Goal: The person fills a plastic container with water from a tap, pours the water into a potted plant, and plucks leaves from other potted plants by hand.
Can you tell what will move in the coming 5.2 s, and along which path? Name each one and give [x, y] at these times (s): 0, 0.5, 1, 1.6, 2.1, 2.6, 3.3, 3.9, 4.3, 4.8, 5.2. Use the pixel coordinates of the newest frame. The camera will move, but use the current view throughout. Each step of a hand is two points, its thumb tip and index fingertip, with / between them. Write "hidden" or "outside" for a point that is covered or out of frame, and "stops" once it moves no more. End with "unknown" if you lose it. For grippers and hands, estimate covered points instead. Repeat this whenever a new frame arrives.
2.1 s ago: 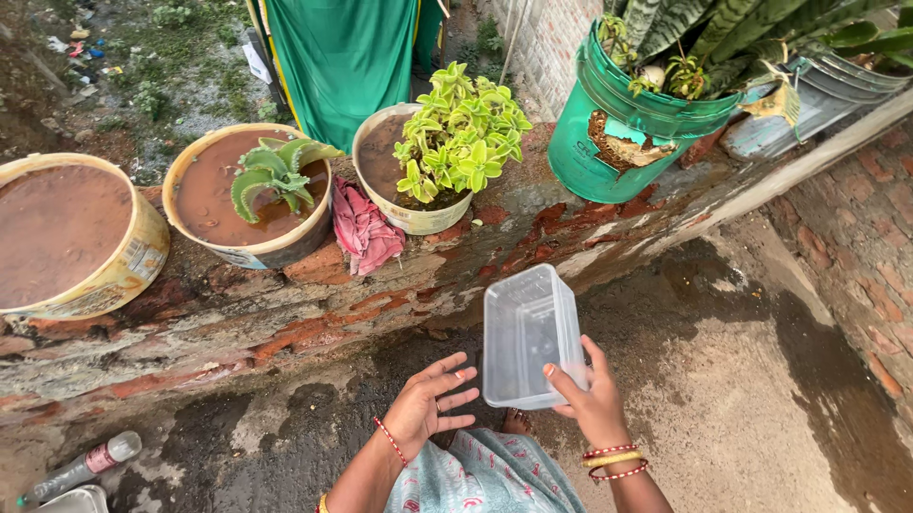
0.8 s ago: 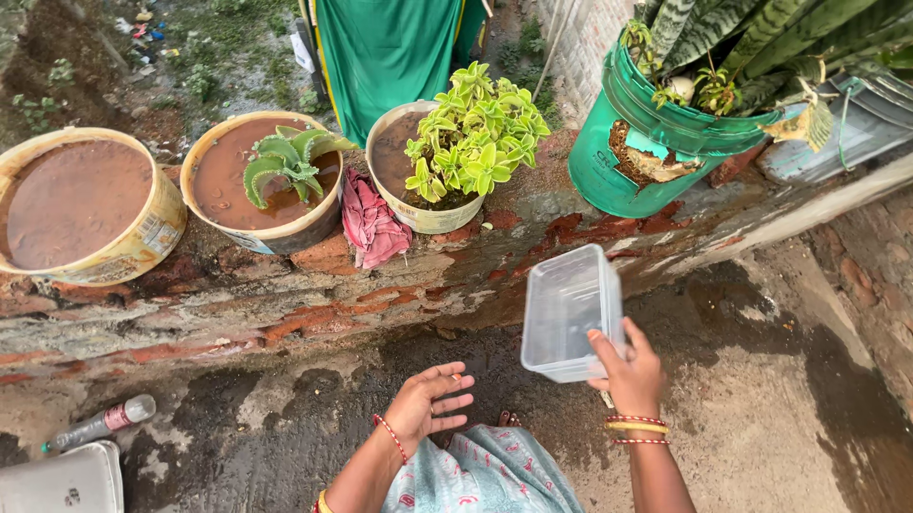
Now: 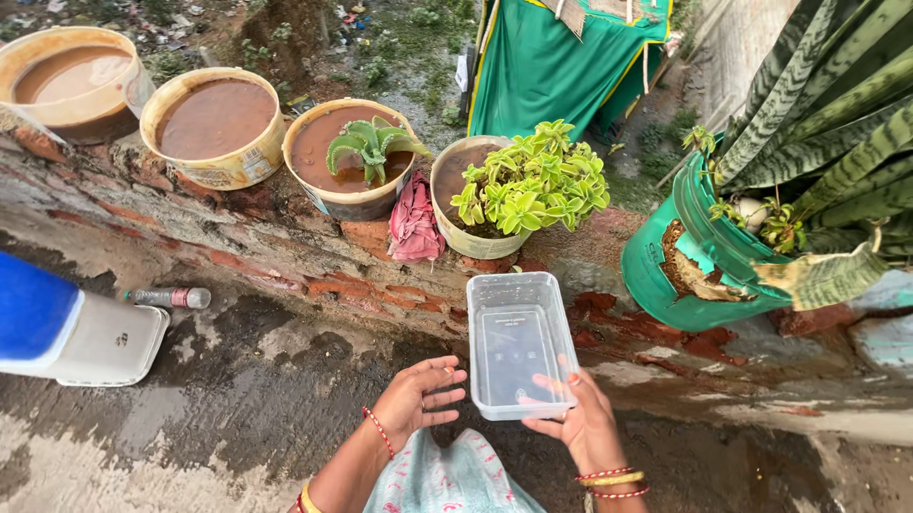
clear rectangular plastic container: [521, 345] [482, 353] [482, 356] [500, 351] [517, 380] [540, 398] [569, 414] [566, 410] [519, 413] [415, 453] outside
left hand: [447, 368]/[456, 360] [462, 396]/[454, 368] [459, 382]/[452, 368] [472, 378]/[466, 354] [488, 419]/[479, 371] [506, 441]/[501, 383] [524, 459]/[523, 400] [523, 457]/[517, 399] [485, 456]/[479, 407] [374, 490]/[387, 465] outside
right hand: [579, 378]/[560, 358] [553, 395]/[545, 357] [536, 400]/[539, 355] [558, 415]/[552, 381] [569, 445]/[565, 394] [593, 456]/[563, 378] [622, 485]/[585, 370] [618, 478]/[573, 367] [580, 470]/[532, 381] [468, 487]/[446, 439] outside/[321, 492]

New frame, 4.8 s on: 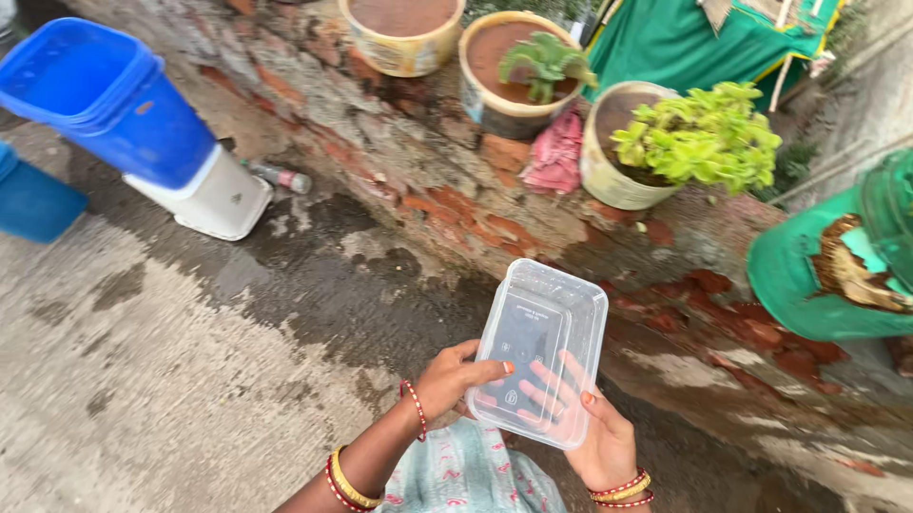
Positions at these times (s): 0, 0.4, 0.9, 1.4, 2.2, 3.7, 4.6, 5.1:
clear rectangular plastic container: [538, 353] [406, 366] [440, 383] [447, 370] [436, 409] [582, 274] [381, 396] [397, 413]
left hand: [505, 368]/[505, 358] [364, 391]/[384, 377] [137, 324]/[164, 312] [229, 339]/[200, 293] [368, 454]/[384, 409] [373, 448]/[374, 413] [365, 433]/[373, 415] [370, 446]/[375, 412]
right hand: [589, 395]/[560, 355] [449, 401]/[442, 361] [469, 436]/[467, 397] [480, 429]/[483, 388] [470, 468]/[478, 424] [578, 297]/[585, 265] [387, 492]/[377, 480] [406, 465]/[444, 419]

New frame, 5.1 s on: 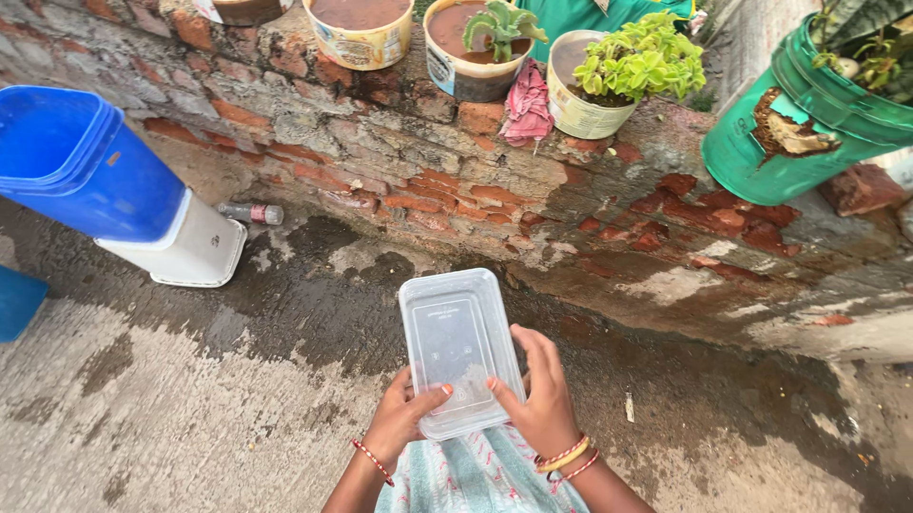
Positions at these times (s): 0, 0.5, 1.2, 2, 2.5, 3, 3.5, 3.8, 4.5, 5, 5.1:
clear rectangular plastic container: [461, 352] [506, 347] [551, 281] [508, 184] [498, 168] [523, 148] [529, 124] [531, 130] [539, 114] [545, 130] [545, 130]
left hand: [445, 389]/[433, 367] [483, 371]/[481, 348] [531, 299]/[520, 297] [482, 187]/[476, 194] [471, 165]/[471, 172] [498, 141]/[495, 147] [507, 120]/[500, 130] [509, 123]/[498, 132] [512, 104]/[512, 120] [521, 120]/[511, 130] [522, 121]/[513, 129]
right hand: [488, 384]/[508, 339] [538, 370]/[540, 335] [626, 284]/[600, 281] [594, 127]/[599, 119] [591, 86]/[596, 82] [597, 77]/[600, 75] [600, 94]/[601, 92] [597, 92]/[600, 92] outside [633, 44]/[639, 37] [626, 59]/[632, 50]

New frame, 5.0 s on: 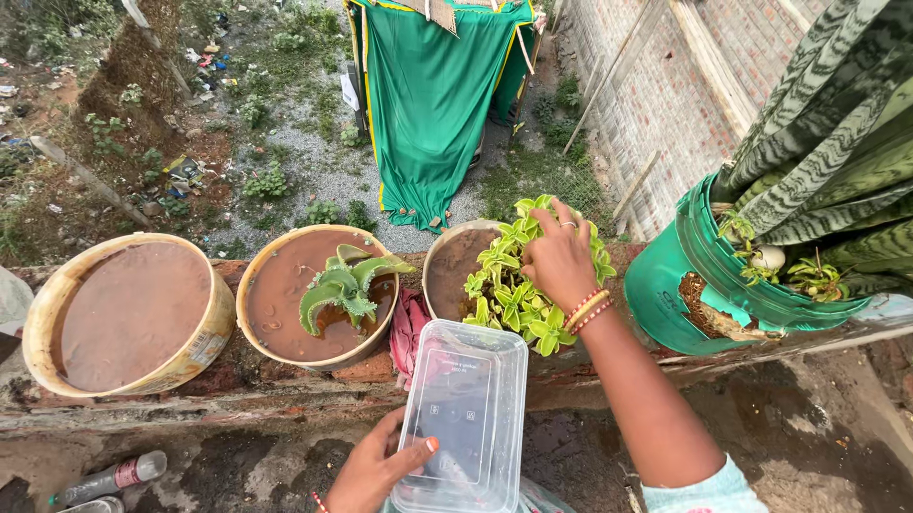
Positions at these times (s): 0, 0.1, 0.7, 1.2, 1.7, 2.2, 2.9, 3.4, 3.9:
clear rectangular plastic container: [462, 418] [463, 422] [469, 412] [466, 418] [461, 420] [464, 421] [459, 410] [461, 384] [518, 375]
left hand: [430, 439]/[418, 414] [432, 444]/[421, 415] [438, 444]/[430, 414] [434, 443]/[424, 412] [430, 444]/[430, 420] [435, 445]/[433, 421] [426, 437]/[426, 412] [426, 405]/[432, 399] [480, 408]/[464, 362]
right hand: [523, 265]/[528, 258] [521, 276]/[525, 266] [514, 273]/[517, 270] [515, 279]/[520, 267] [525, 273]/[533, 265] [528, 261]/[533, 252] [594, 237]/[589, 228] [588, 230]/[590, 226] [560, 225]/[556, 216]

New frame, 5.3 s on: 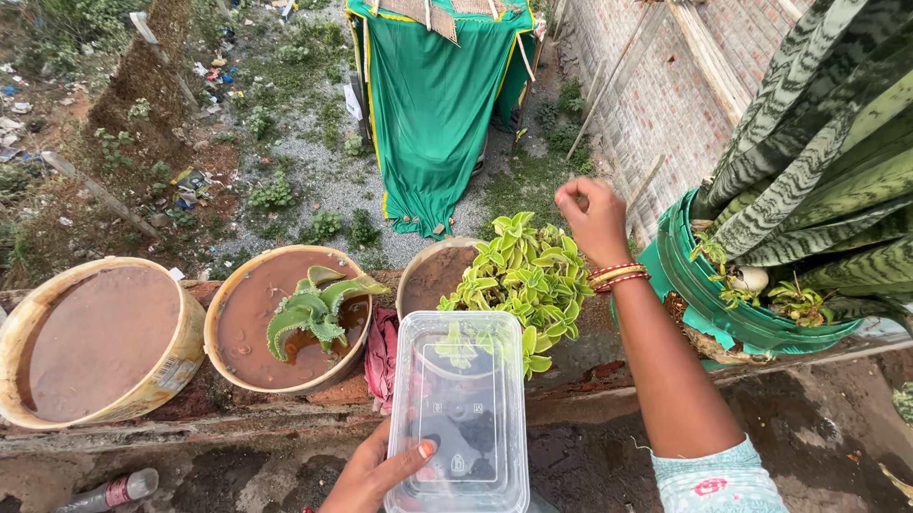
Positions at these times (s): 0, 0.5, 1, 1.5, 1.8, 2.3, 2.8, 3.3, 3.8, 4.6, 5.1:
clear rectangular plastic container: [458, 413] [446, 421] [421, 416] [429, 411] [433, 410] [437, 413] [423, 401] [423, 409] [396, 400] [406, 398] [420, 405]
left hand: [425, 439]/[427, 414] [411, 453]/[416, 431] [388, 441]/[384, 417] [396, 434]/[389, 415] [398, 430]/[394, 410] [404, 433]/[397, 412] [391, 424]/[383, 401] [388, 430]/[388, 413] [357, 433]/[361, 407] [368, 436]/[380, 402] [383, 442]/[391, 414]
right hand: [558, 203]/[560, 204] [579, 217]/[563, 197] [557, 276]/[558, 270] [543, 281]/[544, 273] [544, 284]/[546, 276] [584, 287]/[583, 288] [613, 346]/[625, 334] [557, 374]/[559, 366] [520, 390]/[530, 375] [500, 281]/[492, 254] [502, 293]/[485, 240]

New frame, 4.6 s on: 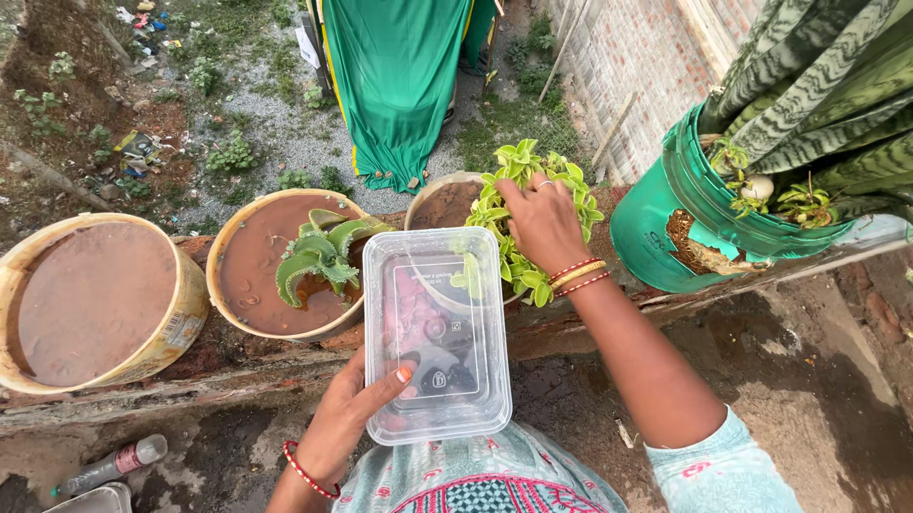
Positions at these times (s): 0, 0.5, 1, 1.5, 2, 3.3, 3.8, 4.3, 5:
clear rectangular plastic container: [435, 335] [448, 341] [450, 346] [449, 346] [444, 348] [450, 355] [449, 361] [486, 369] [557, 400]
left hand: [405, 371]/[408, 342] [417, 378]/[419, 353] [422, 380]/[421, 359] [419, 380]/[421, 358] [415, 380]/[417, 353] [422, 387]/[420, 368] [420, 386]/[420, 364] [450, 392]/[444, 357] [516, 420]/[504, 376]
right hand: [512, 217]/[505, 189] [514, 230]/[495, 176] [507, 228]/[504, 172] [535, 194]/[545, 156] [751, 263]/[806, 286] [566, 133]/[562, 140] [670, 278]/[669, 274] [739, 333]/[757, 314] [815, 223]/[833, 212]

